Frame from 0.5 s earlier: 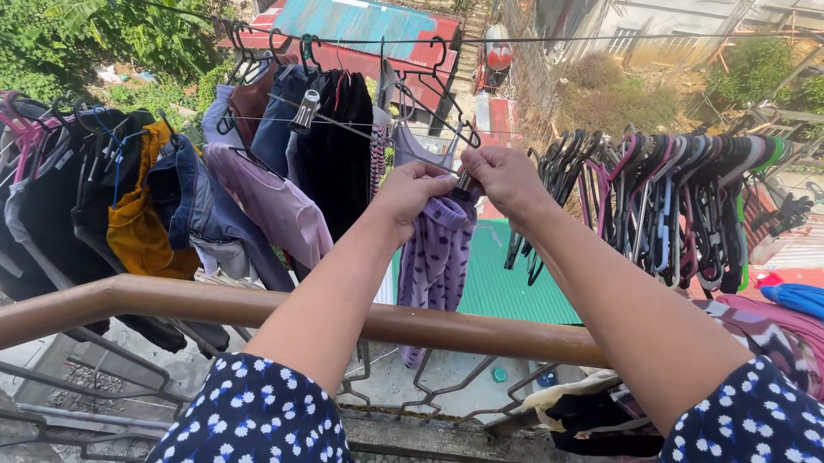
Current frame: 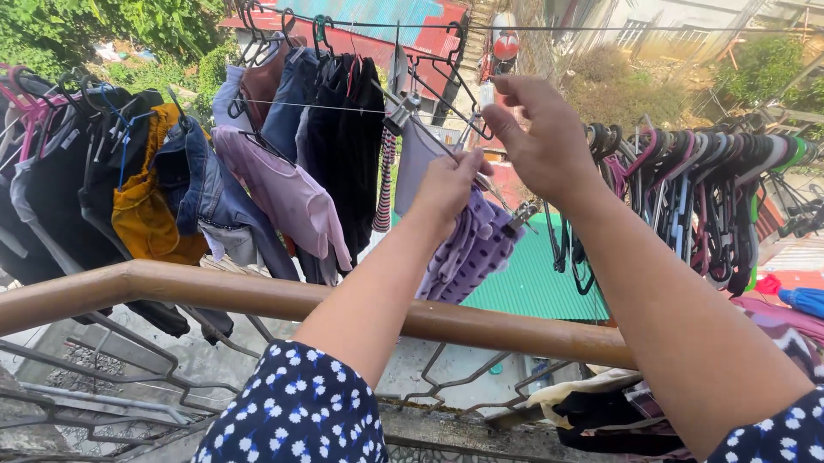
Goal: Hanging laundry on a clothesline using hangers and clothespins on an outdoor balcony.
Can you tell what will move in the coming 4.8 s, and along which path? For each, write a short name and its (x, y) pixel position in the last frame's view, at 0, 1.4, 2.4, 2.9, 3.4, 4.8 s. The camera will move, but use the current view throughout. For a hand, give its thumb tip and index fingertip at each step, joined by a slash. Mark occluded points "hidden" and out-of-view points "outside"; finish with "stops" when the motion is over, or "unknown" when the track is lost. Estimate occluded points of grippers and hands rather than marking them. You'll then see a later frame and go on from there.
purple polka-dot pants: (466, 247) (524, 241) (467, 182) (453, 185) (388, 179) (427, 217)
metal clip hanger: (457, 161) (529, 190) (489, 145) (427, 155) (385, 143) hidden
light pink top on hanger: (290, 199) (290, 199) (290, 199) (323, 184) (311, 171) (357, 97)
left hand: (480, 148)/(493, 171) (455, 189)/(451, 180) (432, 114)/(423, 114) (374, 201)/(381, 201) (361, 204)/(365, 209) (429, 141)/(423, 150)
right hand: (477, 118)/(490, 88) (479, 149)/(479, 155) (511, 161)/(505, 163) (464, 168)/(463, 175) (420, 168)/(420, 174) (444, 202)/(444, 203)

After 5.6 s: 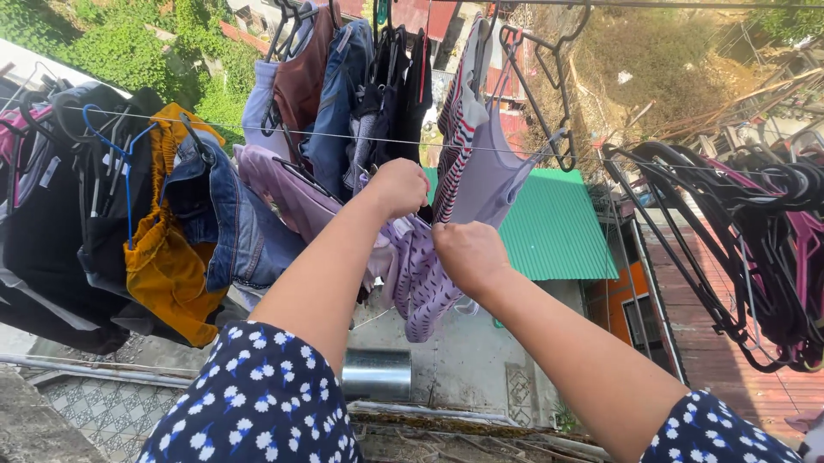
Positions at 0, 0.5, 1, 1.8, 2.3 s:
purple polka-dot pants: (421, 277) (414, 251) (336, 225) (310, 188) (310, 188)
metal clip hanger: (409, 216) (397, 189) (322, 171) hidden hidden
light pink top on hanger: (296, 203) (296, 203) (256, 205) (280, 212) (280, 212)
left hand: (416, 167)/(429, 182) (374, 206)/(378, 203) (331, 250)/(329, 241) (462, 189)/(458, 193) (813, 413)/(790, 394)
right hand: (454, 241)/(446, 241) (446, 217)/(438, 220) (364, 208)/(362, 205) (535, 259)/(533, 231) outside

